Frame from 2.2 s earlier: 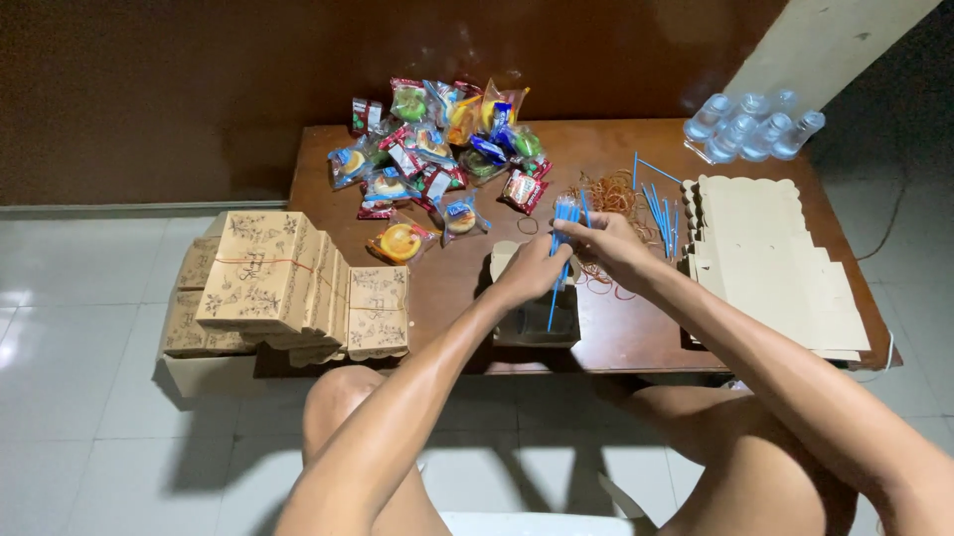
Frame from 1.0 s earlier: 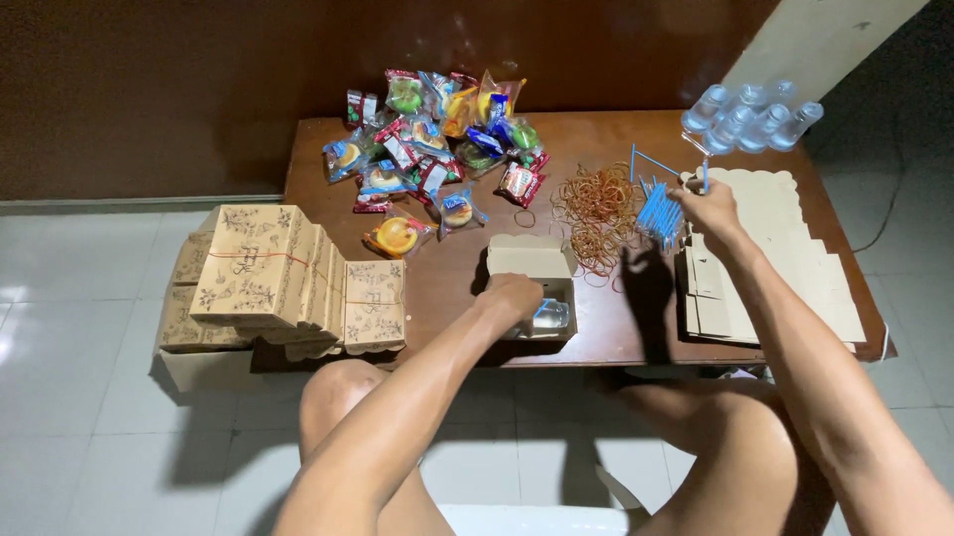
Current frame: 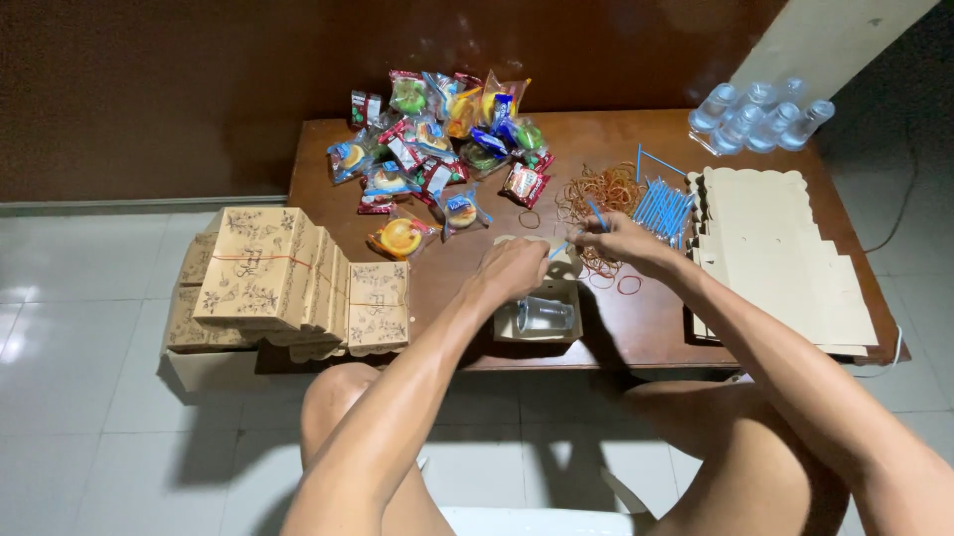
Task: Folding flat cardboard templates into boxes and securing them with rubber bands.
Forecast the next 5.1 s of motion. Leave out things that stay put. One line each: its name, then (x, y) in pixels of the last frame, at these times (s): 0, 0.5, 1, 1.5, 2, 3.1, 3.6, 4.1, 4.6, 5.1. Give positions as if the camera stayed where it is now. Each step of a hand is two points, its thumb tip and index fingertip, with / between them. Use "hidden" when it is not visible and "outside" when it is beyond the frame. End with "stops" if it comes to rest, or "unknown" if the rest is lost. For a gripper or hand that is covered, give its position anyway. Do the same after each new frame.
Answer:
wrapped blue straw: (555, 253) hidden hidden hidden (549, 224) (466, 321) stops
wrapped blue straw: (599, 214) (618, 216) (721, 177) (632, 194) (562, 252) hidden hidden hidden hidden hidden
left hand: (545, 263)/(541, 270) (539, 266)/(534, 272) (536, 276)/(528, 274) (541, 259)/(532, 263) (549, 221)/(544, 215) (478, 269)/(478, 266) (522, 273)/(520, 273) (531, 271)/(522, 278) (518, 238)/(503, 248) (433, 242)/(426, 237)
right hand: (571, 240)/(572, 239) (636, 204)/(640, 213) (698, 189)/(700, 199) (631, 195)/(622, 224) (550, 223)/(542, 249) (573, 288)/(584, 280) (576, 275)/(583, 274) (585, 265)/(587, 270) stops

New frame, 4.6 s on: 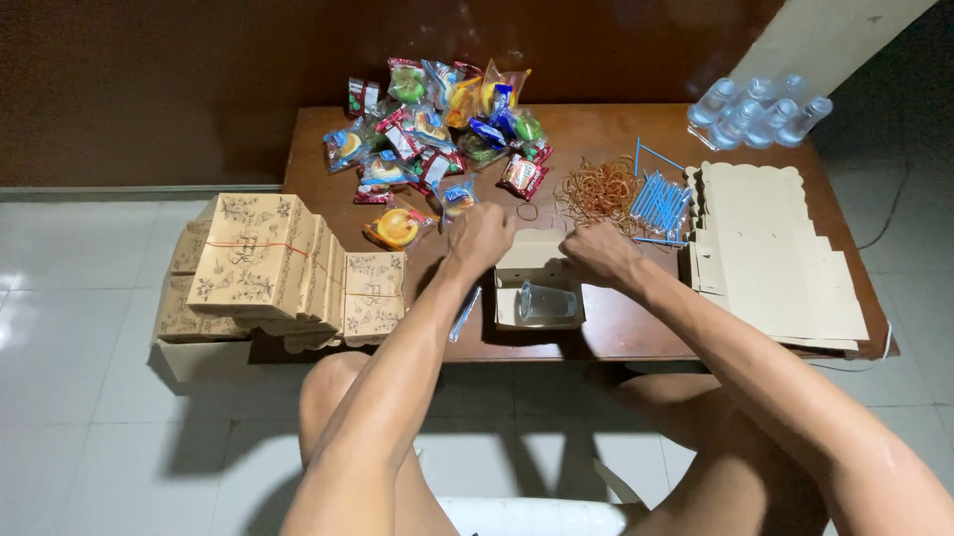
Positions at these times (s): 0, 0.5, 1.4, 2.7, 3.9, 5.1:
round pastry in blue and clear wrapper: (458, 195) (458, 195) (462, 197) (531, 318) (532, 321) (531, 351)
left hand: (518, 230)/(503, 240) (432, 233)/(425, 228) (459, 254)/(461, 219) (529, 271)/(529, 272) (511, 316)/(518, 303) (521, 310)/(519, 290)
right hand: (577, 267)/(585, 264) (583, 263)/(586, 258) (579, 265)/(594, 259) (573, 284)/(579, 278) (561, 297)/(566, 293) (560, 304)/(567, 301)

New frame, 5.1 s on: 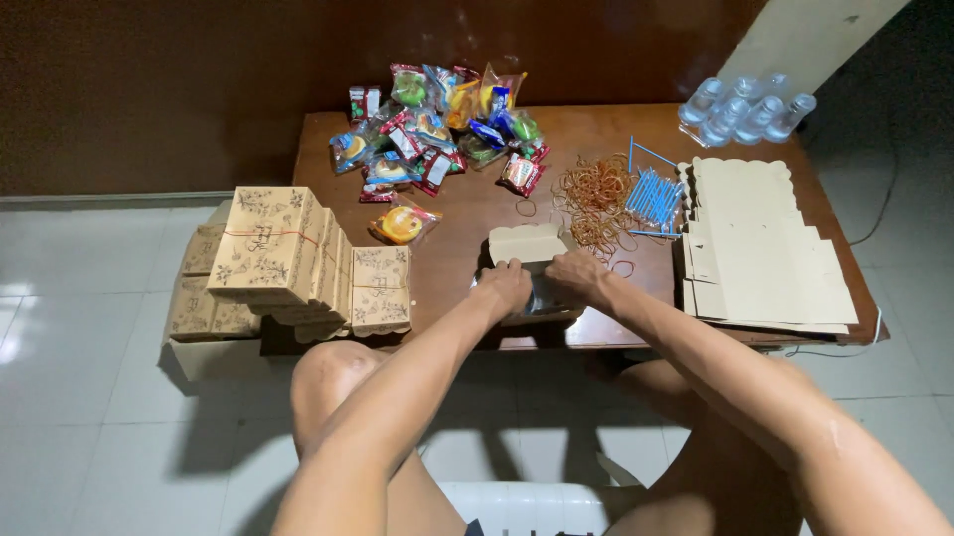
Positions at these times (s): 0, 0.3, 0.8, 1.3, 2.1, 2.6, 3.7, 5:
wrapped blue straw: (465, 301) (465, 301) (465, 301) (465, 301) (513, 292) (551, 285) (519, 301) hidden
round pastry in blue and clear wrapper: (526, 302) (506, 261) (506, 261) (506, 261) (506, 261) (506, 261) (506, 261) hidden
left hand: (520, 296)/(518, 278) (536, 269)/(525, 255) (501, 250)/(487, 252) (483, 247)/(484, 237) (476, 233)/(478, 235) (540, 285)/(540, 278) (496, 187)/(469, 187) (499, 283)/(484, 282)
right hand: (558, 290)/(564, 287) (551, 268)/(558, 261) (580, 250)/(590, 257) (564, 245)/(568, 247) (560, 233)/(564, 239) (560, 236)/(564, 238) (543, 175)/(565, 209) (558, 267)/(568, 282)

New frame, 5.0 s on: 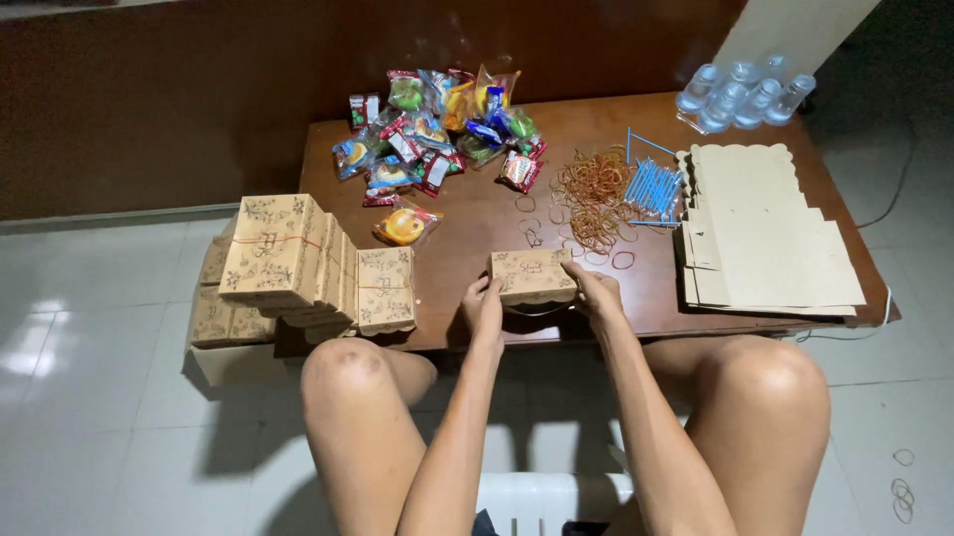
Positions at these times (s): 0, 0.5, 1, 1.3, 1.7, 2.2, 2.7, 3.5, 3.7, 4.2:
left hand: (504, 277)/(490, 277) (506, 255)/(496, 274) (504, 246)/(503, 275) (501, 250)/(489, 268) (492, 253)/(489, 263) (509, 278)/(489, 289) (508, 273)/(495, 287) (495, 282)/(483, 262) (499, 278)/(487, 262) (499, 272)/(488, 273)
right hand: (561, 260)/(573, 275) (572, 227)/(580, 240) (588, 222)/(584, 232) (587, 225)/(579, 243) (552, 251)/(571, 253) (556, 271)/(576, 269) (558, 272)/(572, 274) (560, 274)/(578, 259) (550, 272)/(569, 256) (531, 278)/(569, 261)

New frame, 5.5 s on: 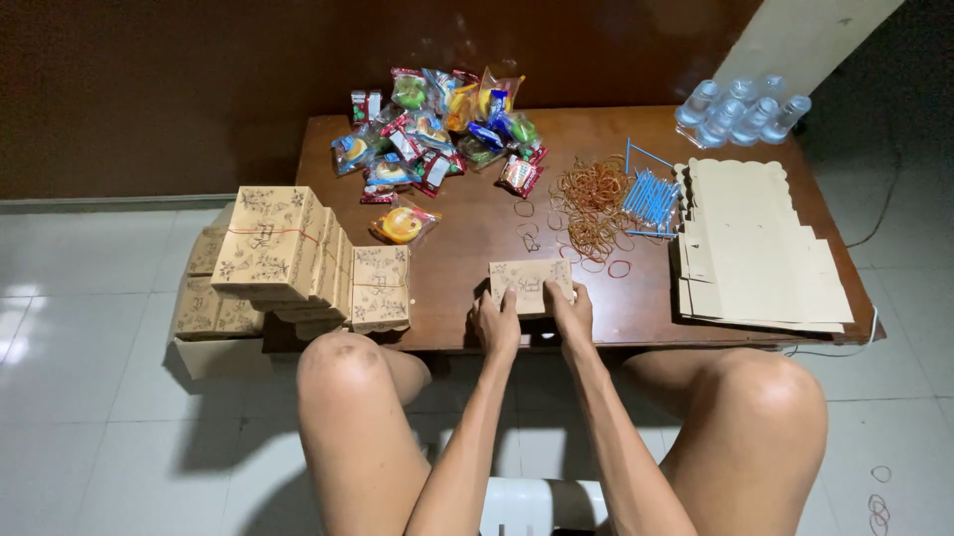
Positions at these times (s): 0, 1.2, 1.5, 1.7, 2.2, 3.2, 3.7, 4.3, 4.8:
printed cardboard snack box: (531, 286) (551, 178) (546, 197) (544, 197) (529, 188) (535, 218) (550, 240) (529, 217) (528, 217)
left hand: (511, 284)/(485, 288) (554, 169)/(520, 145) (541, 175)/(521, 177) (540, 165)/(521, 175) (524, 153)/(513, 175) (530, 187)/(536, 200) (554, 194)/(548, 214) (518, 171)/(529, 194) (516, 173)/(530, 192)
right hand: (545, 282)/(561, 284) (546, 165)/(550, 161) (561, 169)/(547, 187) (569, 156)/(544, 187) (590, 267)/(591, 256) (611, 206)/(609, 202) (595, 174)/(599, 174) (603, 263)/(599, 260) (604, 269)/(604, 271)

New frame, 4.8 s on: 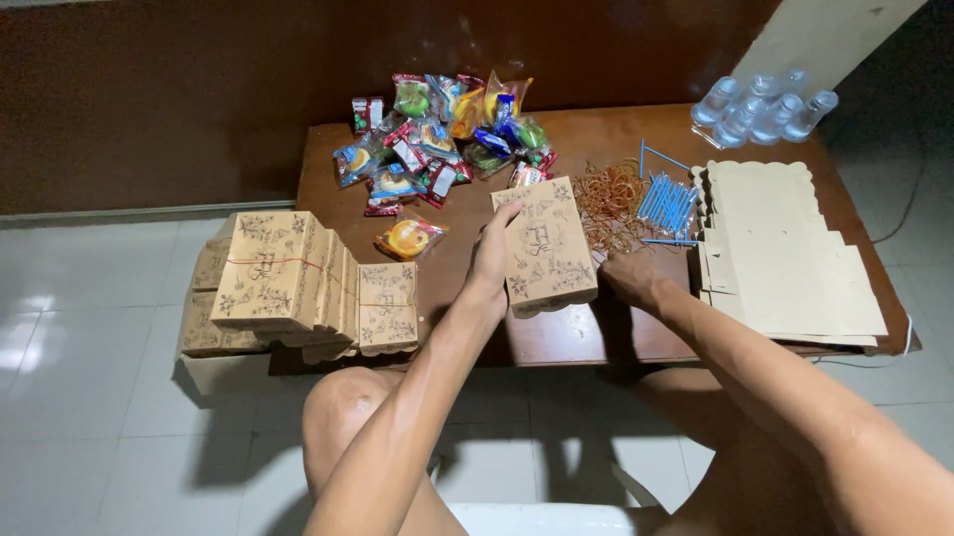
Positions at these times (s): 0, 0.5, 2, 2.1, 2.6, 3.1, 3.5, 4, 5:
printed cardboard snack box: (544, 246) (542, 244) (568, 276) (575, 284) (582, 294) (559, 267) (584, 294) (577, 293) (582, 318)
rubber band: hidden (611, 235) (608, 181) (607, 181) (578, 207) hidden hidden hidden (578, 234)
left hand: (531, 201)/(546, 217) (525, 199)/(542, 215) (578, 230)/(568, 236) (588, 241)/(574, 235) (589, 244)/(582, 229) (557, 221)/(547, 214) (597, 249)/(573, 218) (585, 249)/(589, 234) (599, 263)/(587, 261)
right hand: (620, 283)/(620, 284) (599, 234)/(608, 225) (604, 187)/(609, 172) (601, 188)/(606, 174) (578, 214)/(573, 206) (606, 210)/(608, 223) (588, 209)/(579, 208) (594, 216)/(580, 211) (583, 232)/(617, 242)

